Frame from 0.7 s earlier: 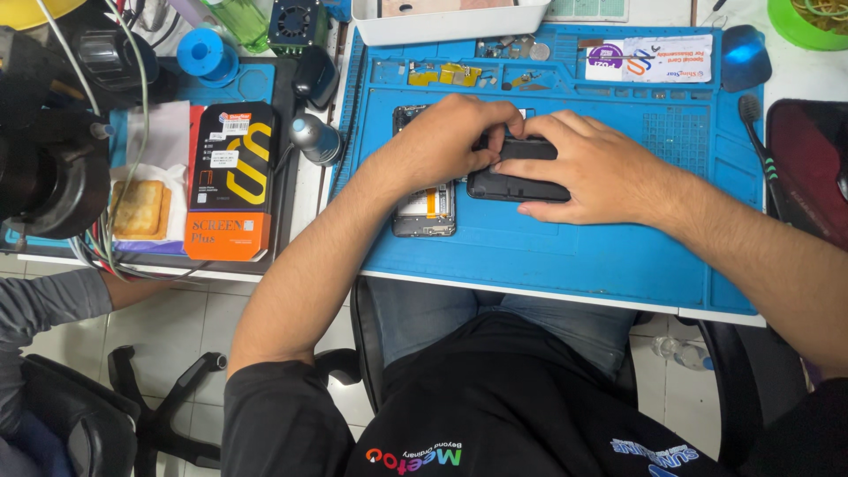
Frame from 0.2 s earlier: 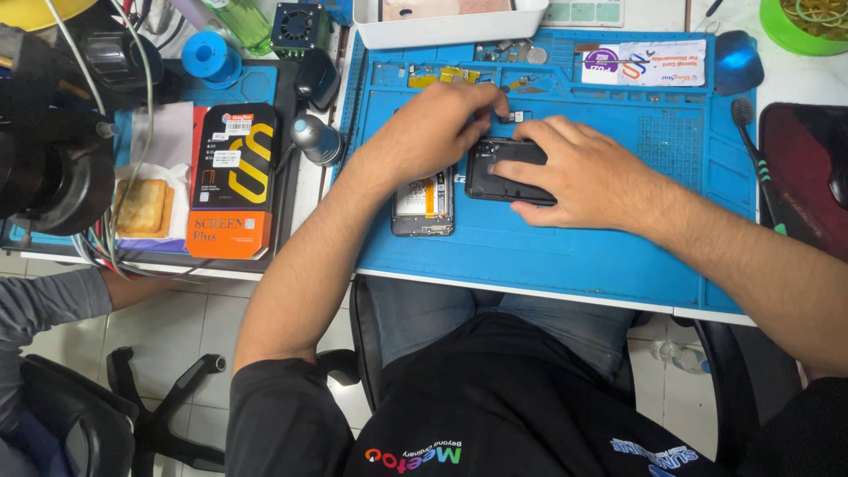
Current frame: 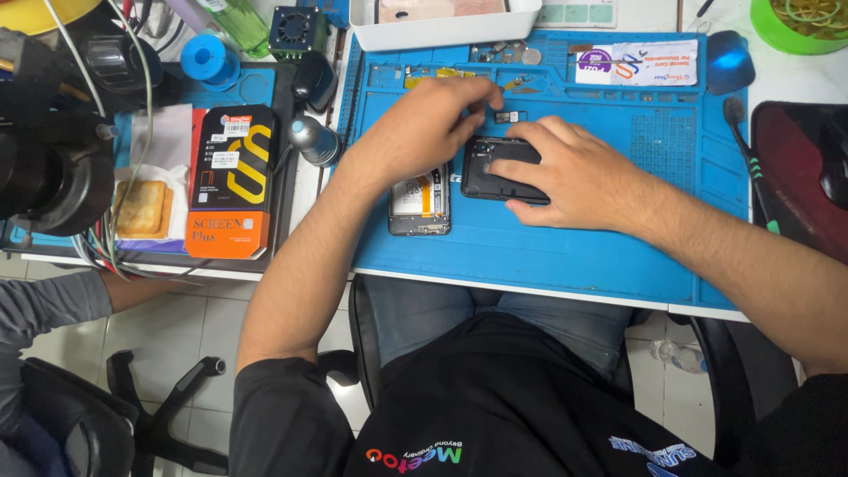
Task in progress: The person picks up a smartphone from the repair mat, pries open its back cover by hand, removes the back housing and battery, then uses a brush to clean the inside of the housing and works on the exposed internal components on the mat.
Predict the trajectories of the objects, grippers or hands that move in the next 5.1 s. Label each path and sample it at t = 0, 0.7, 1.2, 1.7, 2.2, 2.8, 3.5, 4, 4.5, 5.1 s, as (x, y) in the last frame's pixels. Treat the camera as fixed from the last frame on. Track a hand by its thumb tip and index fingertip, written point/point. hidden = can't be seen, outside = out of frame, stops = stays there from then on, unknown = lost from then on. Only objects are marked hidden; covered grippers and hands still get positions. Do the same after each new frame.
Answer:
black phone back cover: (527, 172) (529, 170) (542, 148) (500, 78) (432, 88) (424, 93) stops
opened smartphone with exposed battery: (420, 175) (420, 175) (420, 169) (427, 168) (459, 187) (451, 198) (458, 167) (459, 188) (470, 196) (477, 218)
left hand: (481, 118)/(495, 102) (422, 180)/(445, 144) (421, 175)/(422, 139) (470, 199)/(422, 139) (469, 230)/(445, 141) (448, 194)/(433, 133) (441, 165)/(430, 121) (434, 163)/(435, 153) (448, 166)/(445, 158) (474, 184)/(466, 163)
right hand: (516, 209)/(497, 170) (514, 208)/(494, 170) (529, 187)/(525, 132) (488, 119)/(481, 60) (420, 127)/(407, 66) (412, 109)/(404, 57) (488, 135)/(465, 88) (486, 153)/(462, 107) (486, 165)/(470, 120) (498, 192)/(478, 141)

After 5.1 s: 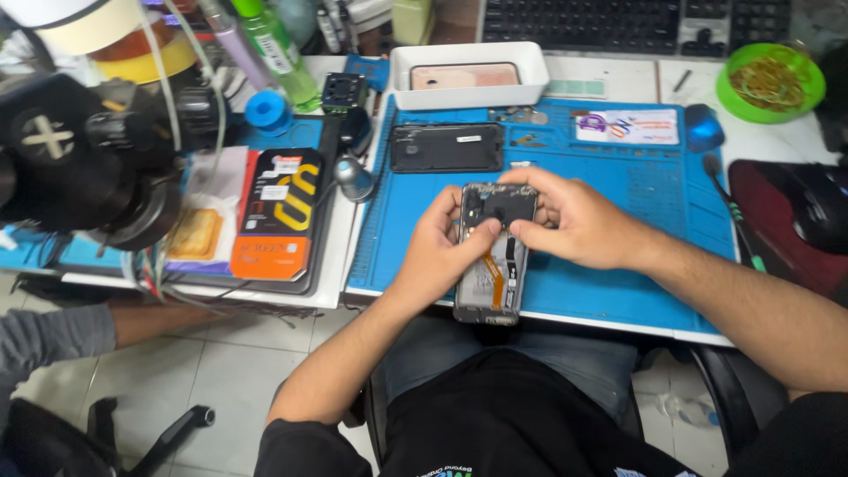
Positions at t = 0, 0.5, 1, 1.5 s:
opened smartphone with exposed battery: (494, 253) (477, 222) (457, 208) (484, 227)
left hand: (491, 224)/(484, 206) (450, 202)/(423, 175) (425, 203)/(403, 177) (449, 218)/(437, 178)
right hand: (513, 231)/(495, 188) (822, 198)/(845, 164) unknown

